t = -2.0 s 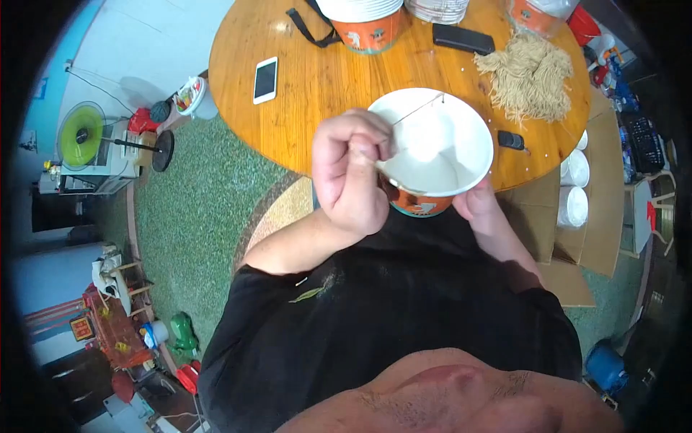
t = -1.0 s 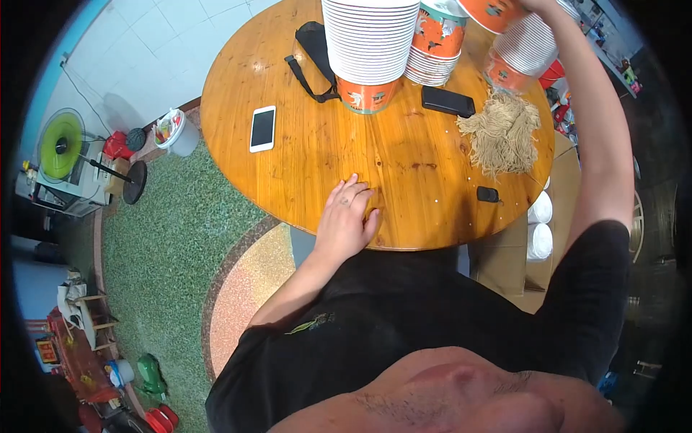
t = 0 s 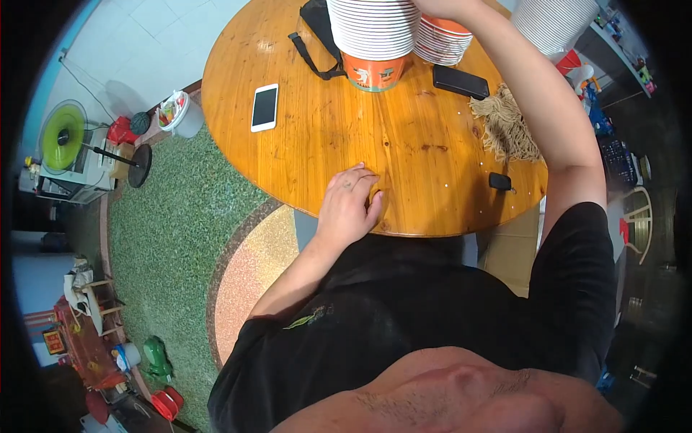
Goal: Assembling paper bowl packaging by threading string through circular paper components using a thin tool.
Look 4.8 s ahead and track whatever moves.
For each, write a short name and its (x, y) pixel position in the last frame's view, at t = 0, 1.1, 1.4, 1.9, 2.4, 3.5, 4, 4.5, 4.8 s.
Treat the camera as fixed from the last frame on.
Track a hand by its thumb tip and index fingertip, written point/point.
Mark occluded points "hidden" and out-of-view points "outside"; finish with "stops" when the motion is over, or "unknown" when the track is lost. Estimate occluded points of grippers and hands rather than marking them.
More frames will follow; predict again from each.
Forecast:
orange paper bowl with white interior: (443, 22) (463, 21) (463, 21) (463, 21) (463, 21) (463, 21) hidden hidden hidden
orange paper bowl with white interior: hidden hidden (422, 125) (378, 146) (383, 138) (387, 138) (387, 138) (387, 138) (378, 131)
piece of tan string: hidden hidden hidden hidden hidden (480, 190) (469, 204) (476, 200) (493, 178)
left hand: (378, 193)/(375, 179) (380, 193)/(376, 178) (355, 188)/(346, 170) (377, 198)/(387, 185) (383, 185)/(388, 177) (419, 256)/(427, 227) (409, 246)/(406, 240) (418, 222)/(411, 216) (449, 171)/(441, 137)
right hand: outside (586, 33)/(603, 13) (451, 176)/(452, 170) (444, 177)/(453, 159) (503, 145)/(500, 140) (429, 251)/(442, 226) (412, 243)/(420, 229) (432, 218)/(436, 215) (471, 169)/(468, 169)

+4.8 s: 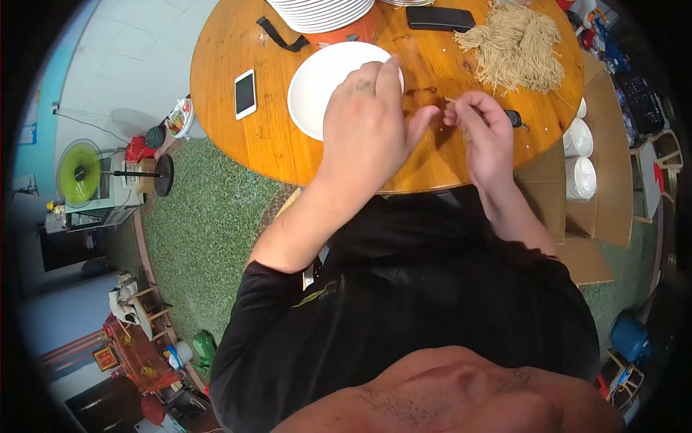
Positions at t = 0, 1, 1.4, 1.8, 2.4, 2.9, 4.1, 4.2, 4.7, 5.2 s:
orange paper bowl with white interior: (331, 84) (338, 96) (337, 97) (337, 95) (344, 102) (352, 110) (338, 108) (335, 115) (342, 114) (342, 117)
piece of tan string: (487, 110) (457, 130) (461, 135) (461, 137) (462, 133) (451, 123) (416, 102) (399, 110) (394, 115) (392, 112)
left hand: (423, 109)/(400, 72) (380, 134)/(373, 118) (378, 134)/(372, 117) (382, 135)/(370, 116) (376, 118)/(377, 113) (369, 102)/(371, 101) (379, 126)/(390, 118) (386, 139)/(394, 131) (383, 115)/(386, 118) (385, 118)/(389, 117)
right hand: (458, 104)/(455, 104) (404, 114)/(400, 115) (402, 118)/(399, 116) (396, 120)/(392, 118) (395, 119)/(396, 118) (389, 135)/(388, 132) (418, 112)/(413, 108) (403, 113)/(401, 111) (409, 120)/(414, 115) (391, 133)/(397, 123)

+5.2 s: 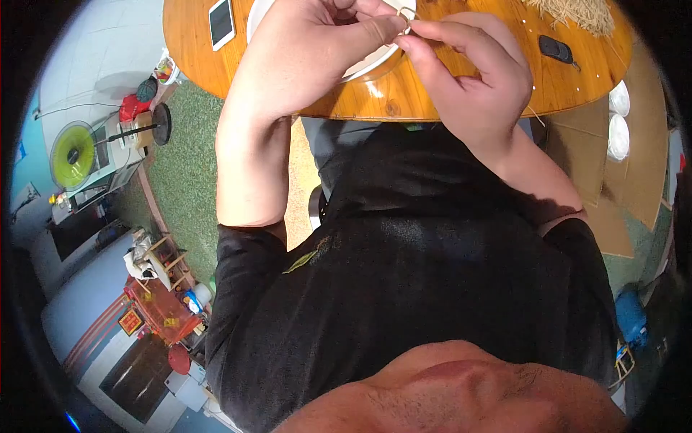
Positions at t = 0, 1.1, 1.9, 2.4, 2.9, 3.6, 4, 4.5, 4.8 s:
orange paper bowl with white interior: (333, 26) (334, 32) (339, 31) (348, 25) (334, 28) (354, 32) (352, 32) (363, 34) (353, 27)
piece of tan string: (409, 15) (410, 36) (410, 28) (414, 33) (410, 43) (417, 18) (418, 33) (393, 24) (405, 24)
left hand: (398, 23)/(404, 22) (404, 47)/(410, 29) (388, 35)/(385, 31) (380, 61)/(391, 45) (418, 57)/(403, 50) (399, 14)/(393, 1) (393, 14)/(389, 4) (376, 5)/outside outside
right hand: (408, 44)/(418, 30) (430, 30)/(420, 30) (432, 27)/(439, 19) (442, 13)/(448, 10) (427, 17)/(433, 11) (442, 38)/(435, 32) (431, 47)/(433, 43) (432, 40)/(427, 34) (423, 23)/(418, 20)

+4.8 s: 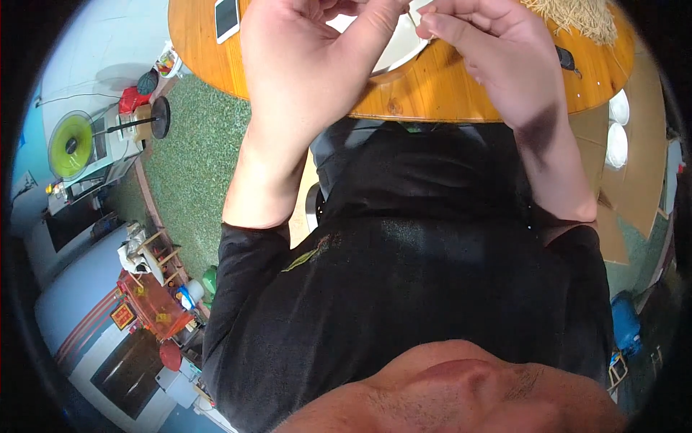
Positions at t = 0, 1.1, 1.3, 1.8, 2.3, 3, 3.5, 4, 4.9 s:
orange paper bowl with white interior: (362, 22) (359, 27) (368, 28) (360, 27) (360, 36) (367, 32) (351, 29) (377, 3) (387, 0)
piece of tan string: (414, 22) (462, 19) (479, 24) (478, 22) (502, 67) (505, 75) (500, 83) (507, 50) (493, 50)
left hand: outside (438, 49)/outside (440, 49)/(449, 8) (435, 43)/(438, 13) (450, 53)/(456, 41) (443, 41)/(436, 43) (414, 28)/(405, 27) (427, 77)/(443, 44) (411, 88)/(402, 78)
right hand: (431, 22)/(426, 18) (447, 30)/(439, 32) (488, 54)/(483, 51) (468, 44)/(461, 33) (459, 49)/(456, 41) (458, 55)/(459, 51) (461, 65)/(478, 59) (466, 63)/(473, 56) (478, 64)/(499, 63)

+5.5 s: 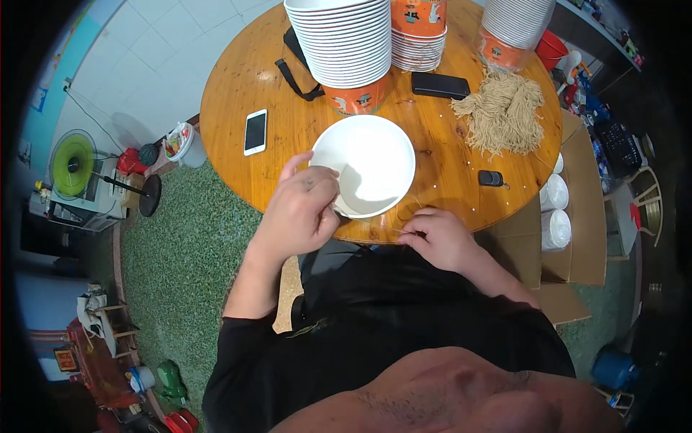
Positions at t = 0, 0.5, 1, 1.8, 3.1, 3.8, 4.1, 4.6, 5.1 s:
orange paper bowl with white interior: (362, 167) (367, 173) (373, 176) (355, 168) (346, 184) stops
piece of tan string: (394, 229) (411, 225) (427, 192) (405, 149) (414, 179) (408, 190) (406, 202) stops
left hand: (323, 204)/(329, 200) (312, 187)/(317, 177) (379, 237)/(374, 218) (337, 214)/(341, 193) (403, 249)/(399, 218) (392, 237)/(399, 231) (387, 239)/(393, 235) (382, 241)/(383, 246) (381, 247)/(380, 246)
right hand: (408, 237)/(408, 230) (434, 230)/(430, 230) (457, 188)/(446, 193) (456, 159)/(446, 163) (427, 192)/(408, 198) (411, 206)/(399, 209) (411, 218)/(418, 201) (391, 244)/(389, 237) (391, 247)/(394, 245)

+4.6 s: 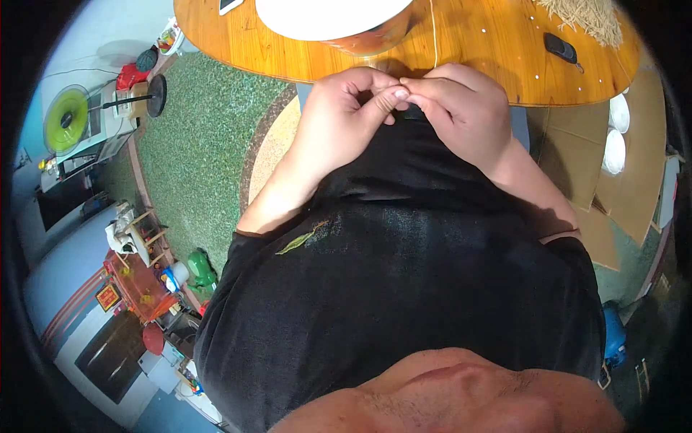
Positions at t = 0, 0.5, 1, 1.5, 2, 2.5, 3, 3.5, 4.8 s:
orange paper bowl with white interior: (337, 13) (337, 13) (359, 25) stops
piece of tan string: (435, 41) (440, 43) (425, 65) (419, 50) (424, 55) stops
left hand: (402, 92)/(403, 99) (399, 99)/(398, 98) (365, 43)/(354, 18) (366, 57)/(366, 25) (380, 32)/(371, 22) (380, 31)/(367, 23) (376, 34)/(366, 26) (375, 36)/(366, 26) (379, 32)/(364, 23)
right hand: (416, 96)/(412, 86) (415, 101)/(419, 98) (412, 62)/(416, 59) (407, 57)/(424, 55) (412, 64)/(425, 60) (410, 69)/(425, 65) (410, 71)/(424, 69) (411, 71)/(426, 68) (407, 66)/(422, 61)

